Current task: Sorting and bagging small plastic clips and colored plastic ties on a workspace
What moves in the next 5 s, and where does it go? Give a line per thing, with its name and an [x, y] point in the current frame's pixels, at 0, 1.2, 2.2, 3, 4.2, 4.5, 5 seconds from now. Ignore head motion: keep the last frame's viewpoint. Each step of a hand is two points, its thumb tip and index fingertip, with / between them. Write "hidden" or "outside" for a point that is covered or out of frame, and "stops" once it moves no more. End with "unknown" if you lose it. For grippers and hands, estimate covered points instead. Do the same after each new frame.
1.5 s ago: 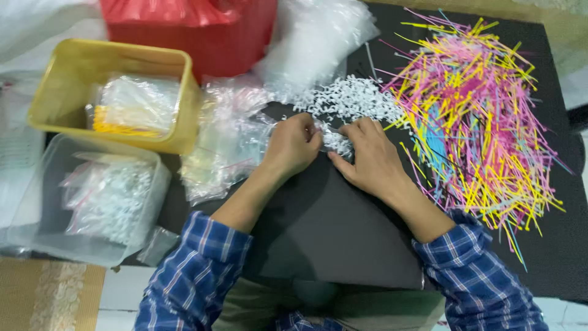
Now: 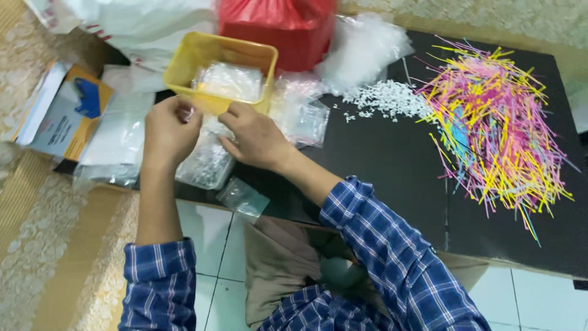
filled zip bag of white clips: [208, 134] [198, 145] stops
left hand: [199, 111]/[193, 109] [362, 129]/[372, 113] [362, 124]/[377, 112] [358, 128]/[371, 117] [364, 120]/[383, 101] [365, 123]/[378, 109] [365, 120]/[379, 108]
right hand: [223, 139]/[222, 123] [393, 127]/[388, 117] [399, 127]/[387, 114] [407, 118]/[396, 103] [400, 115]/[389, 106] [407, 108]/[397, 102] [406, 115]/[395, 109]

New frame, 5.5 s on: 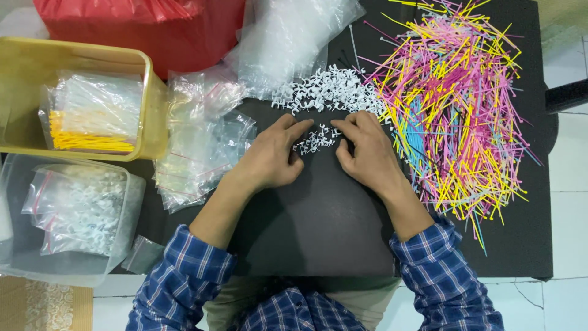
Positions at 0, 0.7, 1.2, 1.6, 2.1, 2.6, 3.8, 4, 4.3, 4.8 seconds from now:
left hand: [295, 157]/[311, 123] [298, 151]/[309, 124] [299, 156]/[314, 119] [305, 160]/[318, 132] [291, 143]/[305, 123] [281, 137]/[293, 108] [283, 129]/[294, 110] [298, 138]/[313, 122] [303, 150]/[318, 133] [303, 153]/[316, 139]
right hand: [344, 140]/[332, 126] [339, 140]/[324, 120] [349, 139]/[336, 120] [337, 147]/[321, 134] [342, 129]/[328, 119] [338, 143]/[320, 131] [343, 144]/[329, 133] [354, 132]/[344, 120] [367, 126]/[357, 115] [366, 126]/[357, 111]

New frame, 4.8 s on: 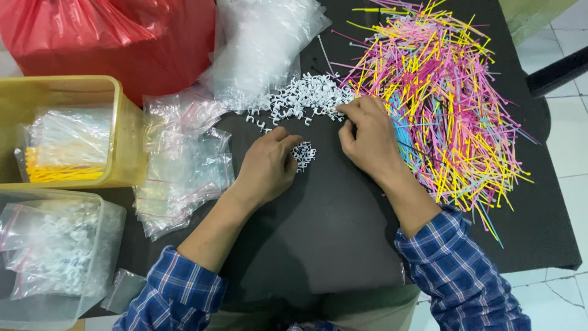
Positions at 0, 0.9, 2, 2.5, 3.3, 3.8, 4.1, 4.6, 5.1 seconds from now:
left hand: [288, 159]/[300, 143] [288, 160]/[301, 145] [287, 157]/[303, 132] [296, 181]/[295, 135] [296, 176]/[297, 147] [298, 178]/[299, 153] [302, 182]/[298, 152] [292, 166]/[300, 145] [292, 168]/[300, 146]
right hand: [348, 122]/[336, 108] [334, 140]/[319, 128] [332, 146]/[313, 131] [333, 162]/[316, 133] [321, 168]/[303, 142] [311, 170]/[303, 149] [318, 170]/[307, 151] [349, 130]/[340, 118] [338, 145]/[324, 136]

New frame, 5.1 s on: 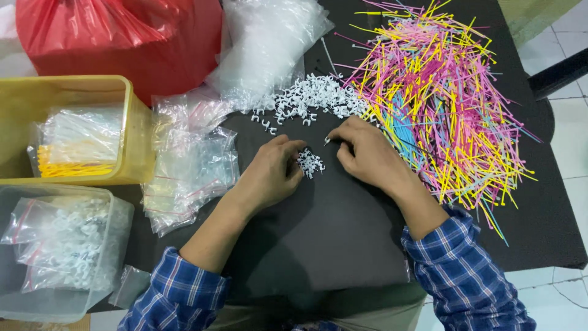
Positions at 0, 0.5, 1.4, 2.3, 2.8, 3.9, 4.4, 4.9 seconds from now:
small bunch of white plastic clips: [310, 163] [308, 163] [299, 170] [303, 170] [305, 173] stops
small clear zip bag: hidden hidden hidden [213, 147] [228, 154] [302, 129] [310, 139] [308, 145]
left hand: [297, 168]/[305, 147] [303, 180]/[301, 148] [278, 156]/[276, 134] [196, 139]/[205, 145] [198, 115]/[198, 117] [266, 157]/[250, 109] [311, 159]/[310, 102] [320, 165]/[314, 122]
right hand: [342, 145]/[328, 137] [329, 169]/[314, 147] [316, 163]/[307, 151] [314, 162]/[306, 151] [310, 160]/[304, 151] [320, 133]/[325, 141] [316, 140]/[322, 146] [323, 133]/[325, 155]

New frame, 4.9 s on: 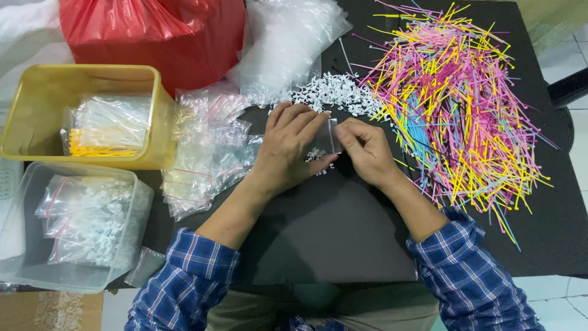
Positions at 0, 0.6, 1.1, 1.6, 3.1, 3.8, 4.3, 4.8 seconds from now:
small bunch of white plastic clips: [320, 161] [320, 161] [320, 161] [320, 161] [316, 170] stops
small clear zip bag: [322, 137] [317, 142] [316, 146] [317, 145] [305, 134] [305, 133] [304, 139] [299, 139]
left hand: [333, 158]/[329, 115] [331, 160]/[324, 119] [327, 163]/[326, 120] [323, 158]/[325, 123] [320, 145]/[310, 110] [319, 146]/[309, 109] [318, 153]/[311, 116] [315, 150]/[307, 117]
right hand: [337, 126]/[337, 148] [333, 127]/[332, 147] [329, 137]/[326, 139] [329, 136]/[332, 127] [325, 174]/[320, 176] [329, 166]/[325, 163] [322, 128]/[319, 123] [331, 124]/[324, 119]

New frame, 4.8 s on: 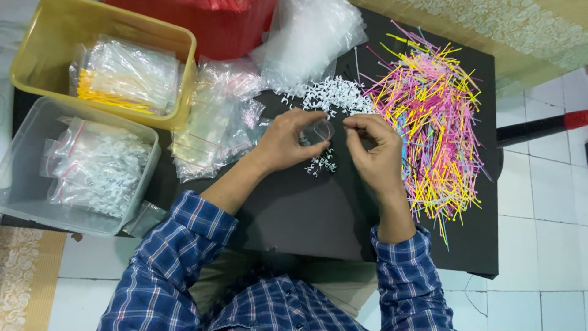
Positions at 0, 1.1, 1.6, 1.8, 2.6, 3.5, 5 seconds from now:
right hand: [347, 128]/[343, 123] [328, 171]/[319, 166] [346, 149]/[344, 146] [342, 137]/[340, 131] [316, 170]/[317, 161] [332, 170]/[325, 167] [344, 147]/[340, 136]

